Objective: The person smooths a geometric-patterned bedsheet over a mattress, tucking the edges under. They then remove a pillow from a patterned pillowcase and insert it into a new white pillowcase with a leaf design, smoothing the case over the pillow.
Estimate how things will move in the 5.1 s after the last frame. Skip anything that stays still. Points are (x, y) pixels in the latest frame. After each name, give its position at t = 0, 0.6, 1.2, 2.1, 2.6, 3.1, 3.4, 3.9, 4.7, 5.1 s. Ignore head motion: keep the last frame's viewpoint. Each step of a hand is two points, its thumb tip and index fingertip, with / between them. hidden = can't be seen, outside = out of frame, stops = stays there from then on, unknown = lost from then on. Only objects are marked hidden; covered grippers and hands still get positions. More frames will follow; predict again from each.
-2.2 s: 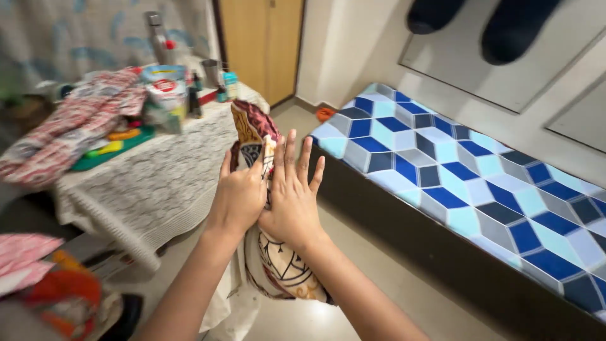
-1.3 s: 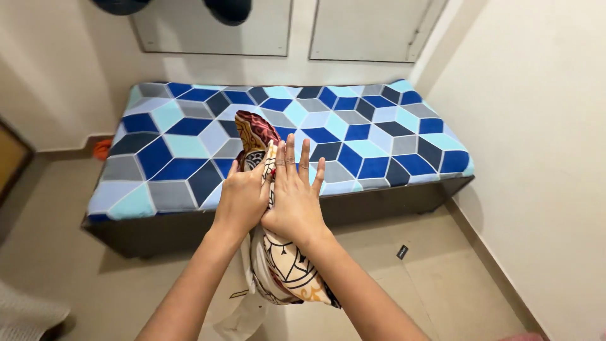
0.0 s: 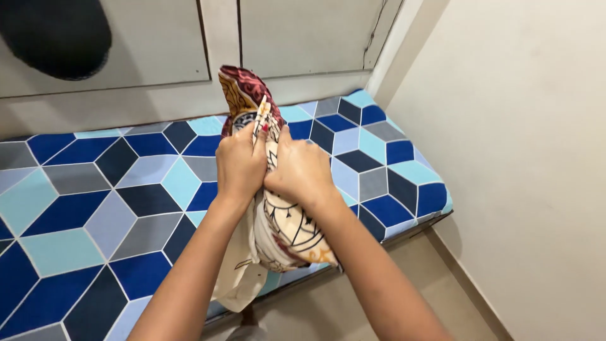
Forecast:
mandala-patterned pillowcase: (275, 170) (265, 141) (236, 166) (230, 177) (228, 187) (228, 187) (230, 193) (234, 183) (240, 182) (240, 173)
cream leaf-print pillowcase: (241, 260) (185, 200) (222, 213) (210, 118) (205, 149) stops
left hand: (263, 133)/(261, 140) (255, 90)/(253, 88) (266, 135)/(275, 138) (239, 168)/(226, 157) (251, 182)/(241, 169) (294, 184)/(296, 174) (292, 192)/(298, 179) (303, 192)/(289, 170) (303, 183)/(303, 181) (292, 173)/(293, 170)
right hand: (275, 175)/(288, 130) (270, 128)/(266, 109) (273, 205)/(267, 190) (226, 130)/(203, 113) (265, 190)/(257, 179) (300, 182)/(299, 173) (298, 191)/(304, 185) (298, 185)/(304, 191) (317, 191)/(310, 188) (319, 188)/(311, 184)

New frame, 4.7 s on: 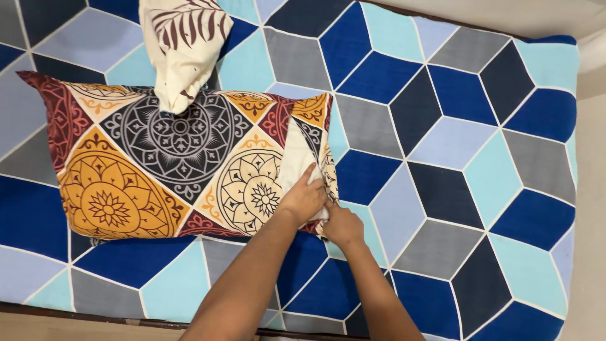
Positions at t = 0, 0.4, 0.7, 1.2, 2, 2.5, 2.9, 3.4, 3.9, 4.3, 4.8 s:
mandala-patterned pillowcase: (189, 161) (187, 152) (187, 154) (192, 160) (183, 168) (177, 170) (200, 174) (200, 172) (194, 172) (214, 171) (217, 164)
plain white pillow: (297, 166) (298, 168) (300, 168) (308, 205) (308, 205) (303, 206) (311, 197) (312, 201) (324, 198) (321, 191) (318, 189)
left hand: (315, 204)/(319, 197) (299, 186)/(306, 180) (298, 202)/(309, 194) (320, 204)/(328, 185) (314, 190)/(316, 193) (164, 173)/(150, 166) (90, 175)/(81, 176) (68, 176)/(71, 181) (42, 182)/(49, 188) (112, 198)/(131, 195) (91, 189)/(95, 187)
right hand: (333, 224)/(328, 206) (336, 227)/(328, 213) (328, 202)/(332, 187) (321, 158)/(330, 148) (293, 131)/(289, 127) (306, 177)/(318, 172) (299, 161)/(320, 159) (318, 155)/(325, 171) (350, 150)/(355, 163) (322, 188)/(351, 176) (327, 174)/(338, 168)

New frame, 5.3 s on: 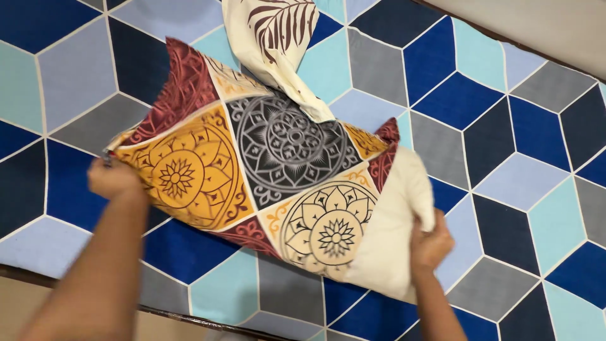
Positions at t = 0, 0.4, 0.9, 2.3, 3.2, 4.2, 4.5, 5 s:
mandala-patterned pillowcase: (265, 169) (274, 180) (277, 176) (250, 168) (252, 162) (245, 162) (242, 164) (241, 167)
plain white pillow: (393, 227) (392, 234) (396, 239) (372, 224) (376, 220) (374, 218) (381, 225) (390, 228)
left hand: (114, 155)/(119, 152) (161, 153)/(141, 143) (190, 91)/(195, 98) (174, 165)/(173, 162) (244, 144)/(213, 120) (210, 82)/(211, 82) (190, 81)/(193, 81) (236, 198)/(231, 177)
right hand: (419, 214)/(427, 209) (406, 219)/(436, 208) (405, 168)/(434, 177) (374, 228)/(418, 237) (382, 203)/(407, 187) (406, 180)/(403, 173) (429, 194)/(427, 189) (357, 250)/(380, 211)

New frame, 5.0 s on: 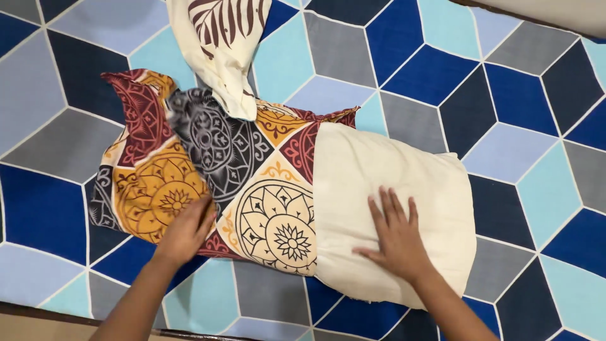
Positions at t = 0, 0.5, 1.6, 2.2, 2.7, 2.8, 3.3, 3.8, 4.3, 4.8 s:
mandala-patterned pillowcase: (213, 175) (214, 177) (198, 150) (185, 167) (71, 185) (46, 182) (39, 165) stops
plain white pillow: (390, 213) (393, 214) (389, 225) (416, 220) (387, 190) (378, 191) (374, 197) (378, 204) stops
cream leaf-print pillowcase: (218, 43) (218, 43) (218, 43) (218, 43) (218, 43) (218, 43) (218, 43) (213, 43) (253, 122) (236, 208)
left hand: (212, 210)/(205, 188) (188, 231)/(197, 214) (253, 138)/(272, 119) (70, 184)/(70, 188) (36, 200)/(20, 192) (41, 192)/(19, 181) (180, 118)/(144, 78) (215, 107)/(212, 69) (275, 190)/(277, 163) (267, 257)/(254, 217)
right hand: (357, 245)/(375, 195) (374, 240)/(370, 236) (372, 170)/(371, 142) (449, 184)/(452, 172) (426, 146)/(416, 133) (411, 143)/(401, 132) (356, 152)/(360, 123) (354, 153)/(359, 124) (313, 186)/(313, 165) (331, 240)/(328, 208)

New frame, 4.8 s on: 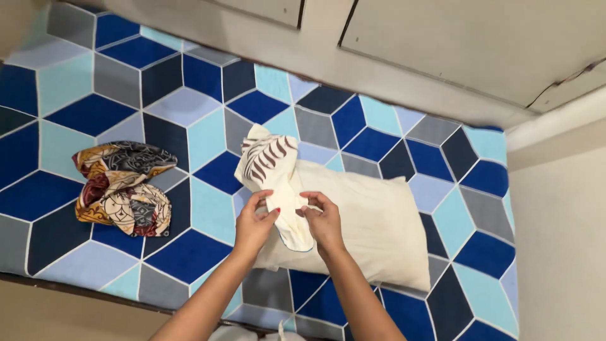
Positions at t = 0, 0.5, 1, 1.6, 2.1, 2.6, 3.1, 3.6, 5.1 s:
cream leaf-print pillowcase: (275, 180) (261, 183) (235, 178) (286, 189) (252, 176) (278, 152) (269, 173) (252, 220) (233, 210)
left hand: (278, 211)/(274, 196) (270, 205)/(277, 193) (265, 178)/(261, 170) (272, 160)/(275, 148) outside (153, 65)/(139, 60) (118, 113)/(117, 100) (102, 153)/(91, 140) (318, 217)/(319, 203)
right hand: (304, 209)/(303, 197) (282, 231)/(281, 205) (303, 185)/(299, 186) (293, 166)/(301, 154) (333, 167)/(345, 162) (392, 178)/(414, 164) (412, 213)/(418, 191) (424, 186)/(424, 185) (322, 177)/(326, 171)

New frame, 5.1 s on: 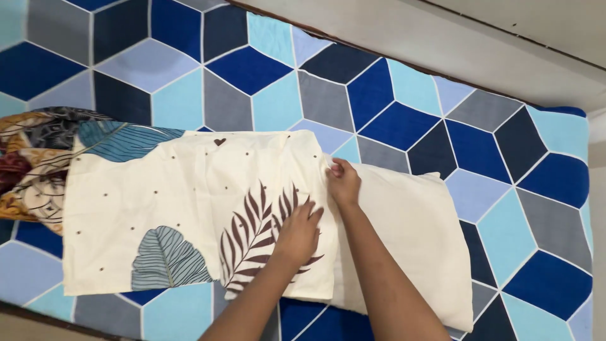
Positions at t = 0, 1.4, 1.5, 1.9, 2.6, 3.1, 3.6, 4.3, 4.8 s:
plain white pillow: (388, 242) (388, 242) (388, 242) (414, 246) (511, 176) (387, 225) (381, 219) (364, 223) (348, 218)
cream leaf-print pillowcase: (199, 213) (208, 211) (208, 211) (208, 211) (208, 211) (213, 212) (205, 210) (156, 211) (135, 210)
left hand: (316, 232)/(320, 210) (331, 237)/(327, 205) (336, 245)/(327, 208) (319, 234)/(302, 202) (304, 255)/(286, 233) (138, 273)/(128, 294) (127, 251)/(128, 255) (7, 234)/outside (236, 215)/(228, 200)
right hand: (327, 172)/(333, 162) (348, 175)/(357, 166) (350, 176)/(369, 157) (389, 205)/(411, 190) (527, 212)/(550, 193) (411, 198)/(408, 176) (356, 174)/(375, 152) (347, 168)/(354, 174) (319, 163)/(323, 152)

